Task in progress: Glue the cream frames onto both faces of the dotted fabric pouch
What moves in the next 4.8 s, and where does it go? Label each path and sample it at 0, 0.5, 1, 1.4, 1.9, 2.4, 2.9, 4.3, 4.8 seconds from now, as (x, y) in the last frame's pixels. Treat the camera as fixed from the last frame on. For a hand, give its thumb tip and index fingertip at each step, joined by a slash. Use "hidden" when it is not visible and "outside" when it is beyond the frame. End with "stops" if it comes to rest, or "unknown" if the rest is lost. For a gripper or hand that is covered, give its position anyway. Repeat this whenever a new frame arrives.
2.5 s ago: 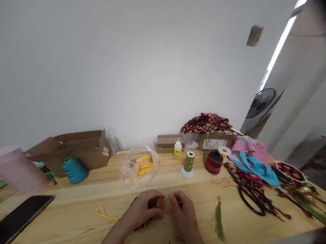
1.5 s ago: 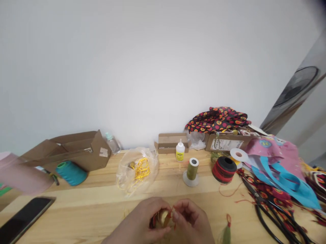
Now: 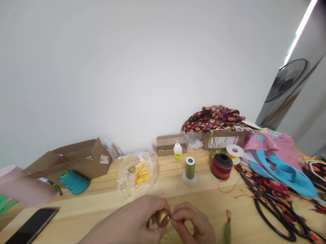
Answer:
dotted fabric pouch with gold bell: (159, 220) (161, 221) (158, 215) (151, 212) (149, 235) (158, 234) (157, 233) (168, 226) (189, 224)
short red string: (171, 218) (171, 221) (168, 217) (161, 215) (165, 214) (172, 214) (172, 209) (180, 202) (199, 199)
left hand: (156, 227)/(165, 225) (160, 220)/(161, 231) (156, 216)/(158, 224) (150, 214)/(150, 222) (160, 213)/(167, 215) (166, 218)/(172, 222) (172, 212)/(177, 219) (181, 203)/(179, 206) (199, 199)/(199, 202)
right hand: (173, 221)/(169, 223) (175, 219)/(172, 217) (175, 221)/(168, 216) (167, 215)/(162, 216) (173, 215)/(170, 217) (176, 215)/(177, 216) (175, 207)/(177, 208) (186, 196)/(185, 205) (206, 194)/(205, 203)

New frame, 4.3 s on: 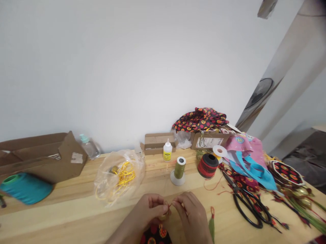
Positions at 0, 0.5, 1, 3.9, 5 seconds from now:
dotted fabric pouch with gold bell: (156, 233) (179, 227) (186, 225) (203, 226) (216, 226)
black-handled scissors: (241, 197) (241, 197) (243, 197) (223, 227) (228, 220)
short red string: (170, 205) (189, 200) (196, 200) (203, 196) (210, 194)
left hand: (171, 206)/(168, 209) (189, 200)/(188, 203) (193, 197)/(192, 203) (200, 196)/(198, 197) (211, 196)/(211, 197)
right hand: (177, 198)/(175, 207) (195, 194)/(193, 203) (239, 198)/(237, 198) (216, 235)/(218, 232) (221, 226)/(227, 228)

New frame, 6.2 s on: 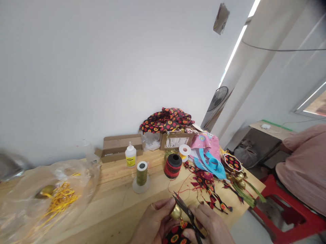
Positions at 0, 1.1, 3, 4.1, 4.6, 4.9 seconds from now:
dotted fabric pouch with gold bell: (177, 232) (180, 231) hidden outside outside outside
black-handled scissors: (191, 217) (206, 207) outside (77, 238) stops
short red string: (174, 197) (176, 201) hidden outside outside (94, 237)
right hand: (183, 235)/(188, 221) (205, 198)/(197, 205) outside/(112, 231) (100, 242)/outside (97, 242)/outside (95, 239)/outside

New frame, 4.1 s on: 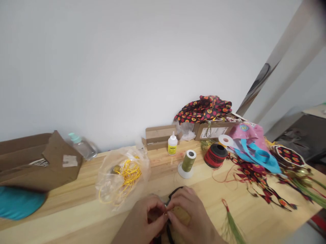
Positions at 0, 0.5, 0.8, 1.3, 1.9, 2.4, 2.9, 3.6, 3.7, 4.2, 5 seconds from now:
dotted fabric pouch with gold bell: (155, 224) (159, 233) (160, 229) (159, 240) (162, 238) (164, 237) (163, 223) (163, 232) (161, 237) stops
green tassel with red loop: (232, 222) (232, 222) (232, 222) (232, 222) (232, 222) (232, 222) (235, 225) (193, 220) (181, 220) (177, 203) (177, 227)
short red string: (166, 212) (164, 211) (166, 206) (166, 210) (166, 207) (166, 209) (164, 205) (166, 208) (166, 207) (168, 205) (169, 207)
left hand: (168, 214)/(167, 220) (167, 213)/(166, 218) (167, 208)/(167, 213) (168, 212)/(167, 229) (166, 216)/(172, 217) (166, 212)/(170, 214) (166, 209)/(168, 209) (165, 211)/(169, 212) (164, 210)/(169, 213) (166, 210)/(172, 210) (167, 214)/(172, 215)
right hand: (172, 211)/(169, 212) (168, 211)/(167, 216) (168, 208)/(166, 212) (169, 212)/(168, 217) (165, 205)/(169, 213) (165, 205)/(169, 213) (229, 203)/(232, 207) (192, 217)/(190, 220) (183, 221)/(178, 220) (177, 205)/(173, 200) (170, 211)/(170, 207)

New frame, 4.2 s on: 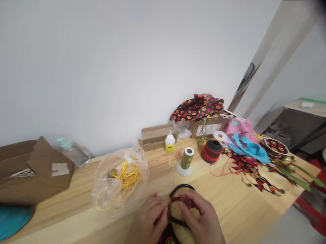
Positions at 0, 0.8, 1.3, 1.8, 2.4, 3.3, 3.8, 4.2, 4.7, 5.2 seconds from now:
dotted fabric pouch with gold bell: (166, 235) (165, 236) (168, 237) (166, 238) (162, 239) (160, 239) (160, 241) (162, 240) (158, 241) (157, 242)
green tassel with red loop: (179, 200) (181, 222) (182, 222) (174, 208) (176, 215) (171, 215) (177, 228) (181, 228) (184, 214) (182, 216)
short red string: (169, 203) (171, 205) (172, 207) (168, 207) (168, 212) (164, 210) (164, 212) (165, 212) (165, 211) (164, 214)
left hand: (168, 209)/(174, 208) (169, 212)/(174, 213) (171, 214)/(176, 210) (169, 212)/(174, 211) (169, 209)/(169, 208) (168, 210)/(166, 209) stops
right hand: (179, 202)/(175, 198) (173, 208)/(172, 205) (171, 210)/(174, 207) (170, 210)/(169, 207) (171, 216)/(173, 217) (171, 216)/(168, 223) (170, 216)/(167, 223) (171, 215)/(167, 220) (170, 211)/(167, 213) (168, 214)/(164, 216)

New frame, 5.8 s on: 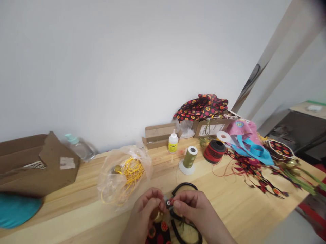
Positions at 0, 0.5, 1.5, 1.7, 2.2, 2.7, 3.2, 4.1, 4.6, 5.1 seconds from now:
dotted fabric pouch with gold bell: (158, 232) (159, 237) (161, 241) (161, 242) (162, 241) (156, 238) (160, 242) stops
green tassel with red loop: (182, 220) (180, 223) (179, 209) (174, 210) (169, 219) (167, 222) (169, 229) stops
short red string: (165, 202) (171, 203) (168, 205) (168, 205) (167, 204) (168, 198) (171, 200) (169, 200) (170, 198) (168, 202)
left hand: (164, 198)/(164, 200) (171, 197)/(169, 206) (165, 200)/(161, 207) (167, 200)/(164, 210) (166, 200)/(166, 208) (165, 195)/(164, 201) (171, 202)/(170, 202) (171, 200)/(170, 206) (170, 201)/(170, 202) (167, 204)/(169, 206)
right hand: (172, 203)/(169, 207) (170, 209)/(169, 203) (172, 210)/(168, 206) (174, 209)/(170, 206) (170, 211)/(169, 207) (174, 203)/(172, 203) (175, 203)/(172, 204) (174, 204)/(170, 205) (175, 202)/(171, 203) (173, 206)/(169, 206)

